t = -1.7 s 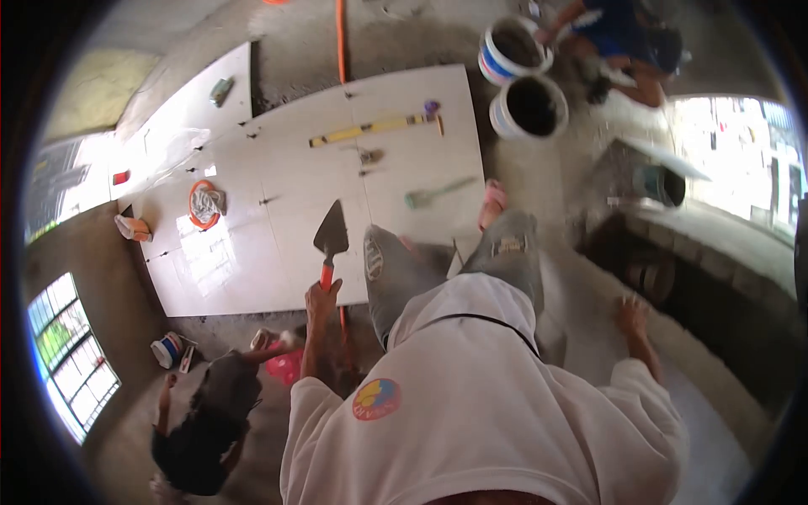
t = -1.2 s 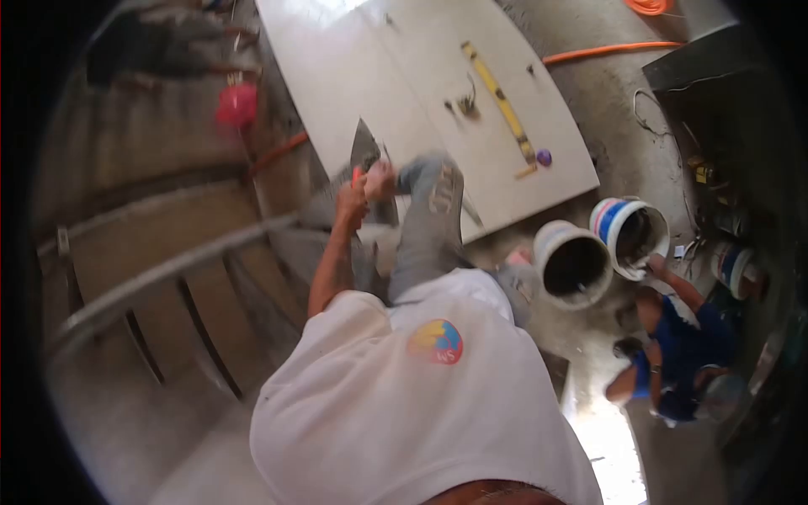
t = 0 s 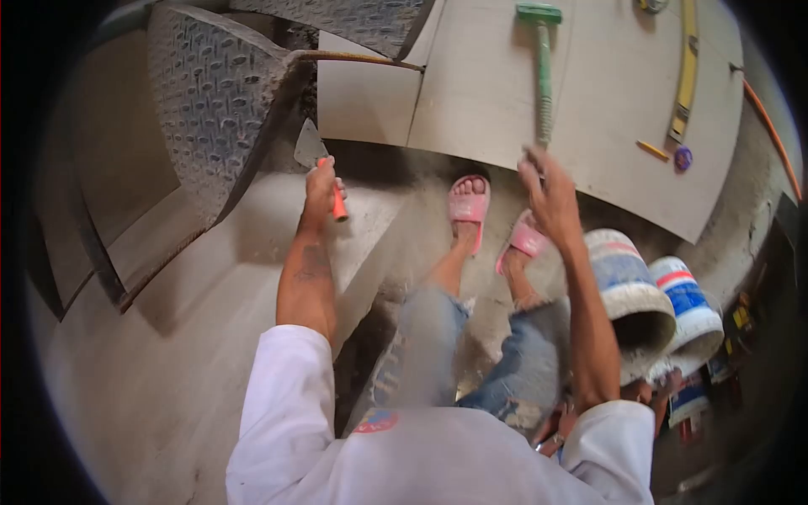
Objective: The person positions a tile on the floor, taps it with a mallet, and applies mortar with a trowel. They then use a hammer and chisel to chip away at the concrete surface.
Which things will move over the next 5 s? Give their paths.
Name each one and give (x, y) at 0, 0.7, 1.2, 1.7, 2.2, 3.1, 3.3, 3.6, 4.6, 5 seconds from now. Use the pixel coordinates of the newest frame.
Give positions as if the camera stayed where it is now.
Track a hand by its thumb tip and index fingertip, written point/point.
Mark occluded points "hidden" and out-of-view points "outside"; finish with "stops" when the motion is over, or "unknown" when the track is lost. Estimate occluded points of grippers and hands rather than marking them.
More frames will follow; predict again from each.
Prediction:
pointed trowel with orange handle: (318, 162) (313, 159) (299, 127) (312, 142) (321, 164) (318, 146) (314, 147) (298, 164) (336, 164) (341, 171)
left hand: (334, 160)/(333, 169) (310, 143)/(315, 146) (300, 126)/(306, 139) (316, 133)/(316, 139) (330, 127)/(325, 150) (336, 140)/(325, 155) (331, 146)/(317, 161) (310, 150)/(309, 168) (322, 154)/(324, 152) (332, 154)/(338, 157)
right hand: (525, 167)/(529, 150) (420, 162)/(402, 126) (433, 156)/(413, 126) (428, 151)/(411, 123) (433, 154)/(415, 124) (436, 141)/(414, 123) (433, 145)/(413, 125) (439, 144)/(420, 121) (466, 264)/(435, 243) (466, 260)/(439, 241)

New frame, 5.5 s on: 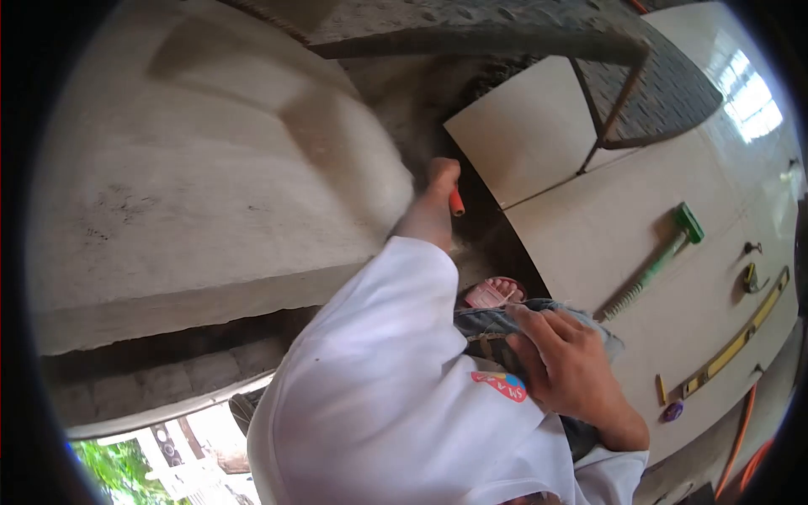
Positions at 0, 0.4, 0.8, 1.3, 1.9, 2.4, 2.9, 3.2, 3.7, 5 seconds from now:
pointed trowel with orange handle: (452, 193) (486, 178) (514, 192) (465, 197) stops
left hand: (454, 164)/(455, 168) (484, 157)/(486, 159) (504, 166)/(506, 170) (471, 182)/(473, 183) (531, 233)/(519, 200) (536, 241)/(524, 203) (548, 237)/(539, 198) (587, 247)/(592, 209) (650, 185)/(644, 151) (699, 150)/(693, 117)
right hand: (522, 342)/(518, 311) (494, 361)/(494, 332) (494, 364)/(497, 338) (518, 369)/(524, 339) (510, 378)/(518, 348) (483, 392)/(520, 347) (496, 378)/(516, 356) (512, 364)/(528, 351) (692, 270)/(705, 264) (690, 262)/(702, 251)

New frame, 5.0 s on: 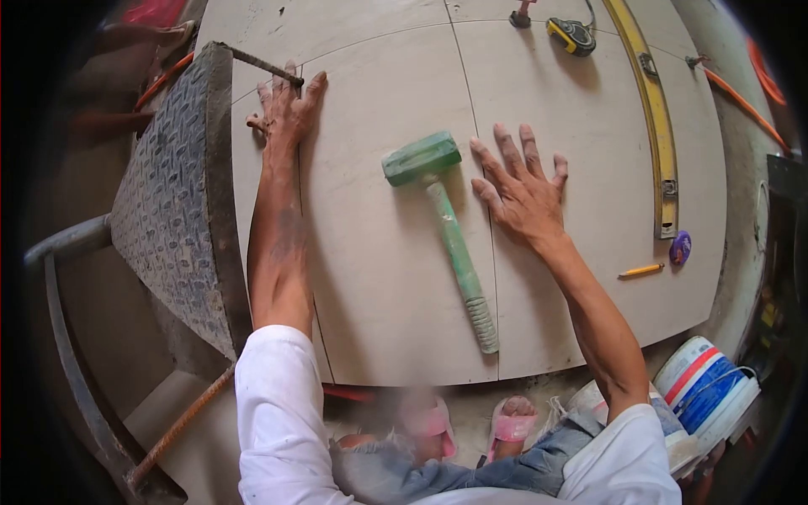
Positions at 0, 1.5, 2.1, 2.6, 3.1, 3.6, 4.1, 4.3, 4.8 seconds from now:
pointed trowel with orange handle: (336, 391) (336, 391) (336, 391) (336, 391) (336, 391) (336, 391) (336, 391) (305, 420) (288, 403)
right hand: (483, 182)/(479, 143) (465, 88)/(471, 59) (472, 75)/(477, 47) (481, 86)/(488, 53) (531, 158)/(536, 122) unknown

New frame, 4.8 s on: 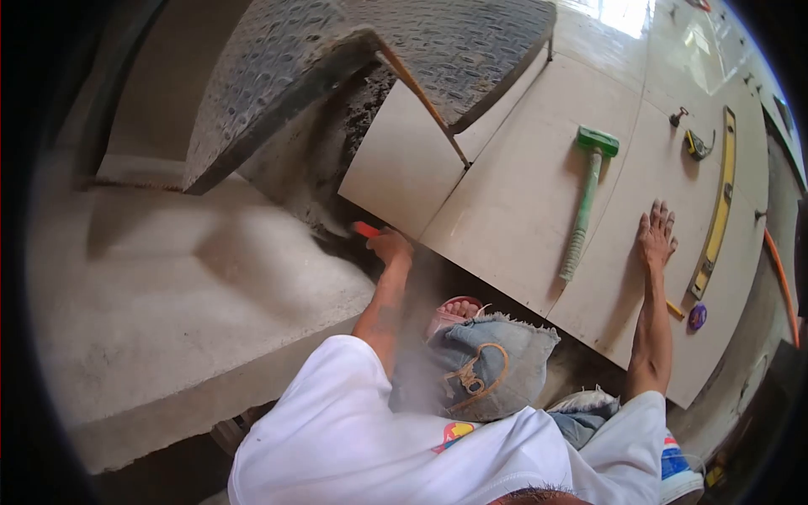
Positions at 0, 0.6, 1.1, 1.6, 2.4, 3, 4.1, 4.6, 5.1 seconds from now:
pointed trowel with orange handle: (357, 229) (360, 232) (383, 254) (394, 295) (399, 282) (402, 272) (364, 371) (349, 470) outside
left hand: (386, 229)/(392, 235) (375, 226)/(385, 233) (404, 245)/(402, 245) (401, 326)/(395, 328) (417, 270)/(393, 253) (434, 265)/(411, 242) (341, 446)/(324, 439) outside outside

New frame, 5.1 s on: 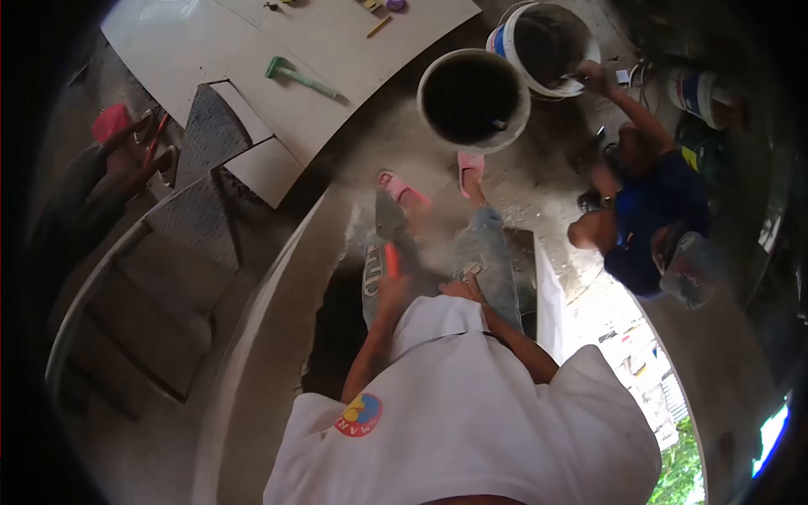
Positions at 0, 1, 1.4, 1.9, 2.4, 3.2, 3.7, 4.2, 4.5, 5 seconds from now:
pointed trowel with orange handle: (390, 240) (463, 222) (445, 232) (473, 201) (537, 175) (537, 175) (537, 175) (537, 175) (537, 175) (517, 154)
left hand: (409, 277)/(404, 285) (487, 262)/(477, 262) (462, 267)/(449, 264) (494, 217)/(482, 213) (468, 255)/(460, 240) (431, 279)/(418, 256) (459, 285)/(449, 259) (484, 263)/(477, 252) (503, 200)/(499, 193) (509, 176)/(502, 169)
right hand: (445, 302)/(450, 295) (502, 281)/(506, 264) (479, 308)/(483, 296) (594, 97)/(600, 90) (591, 89)/(599, 80) (527, 307)/(545, 296) (515, 326)/(531, 314) (507, 297)/(520, 296) (509, 289)/(518, 290) (521, 283)/(527, 286)

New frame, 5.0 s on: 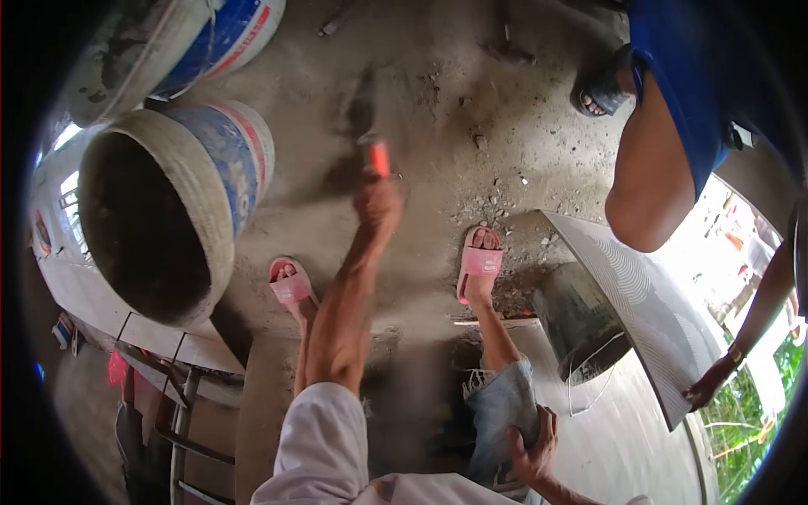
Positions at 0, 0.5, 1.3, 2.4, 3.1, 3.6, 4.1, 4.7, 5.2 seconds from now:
pointed trowel with orange handle: (371, 133) (340, 148) (294, 174) stops
small gray chisel-like scraper: (333, 23) outside outside (428, 28) (419, 114) (360, 281) (323, 123) (455, 329) hidden
left hand: (395, 181)/(377, 179) (368, 1)/outside (402, 2)/(396, 18) (415, 44)/(403, 51) (416, 131)/(408, 132) (373, 270)/(362, 267) (368, 103)/(355, 105) (443, 309)/(416, 279) (358, 176)/(347, 159)
right hand: (509, 432)/(537, 407) (547, 415)/(581, 384) (547, 413)/(576, 382) (548, 412)/(575, 384) (533, 422)/(562, 398) (505, 445)/(529, 422) (492, 446)/(521, 423) (454, 308)/(481, 264) (504, 35)/(522, 30)

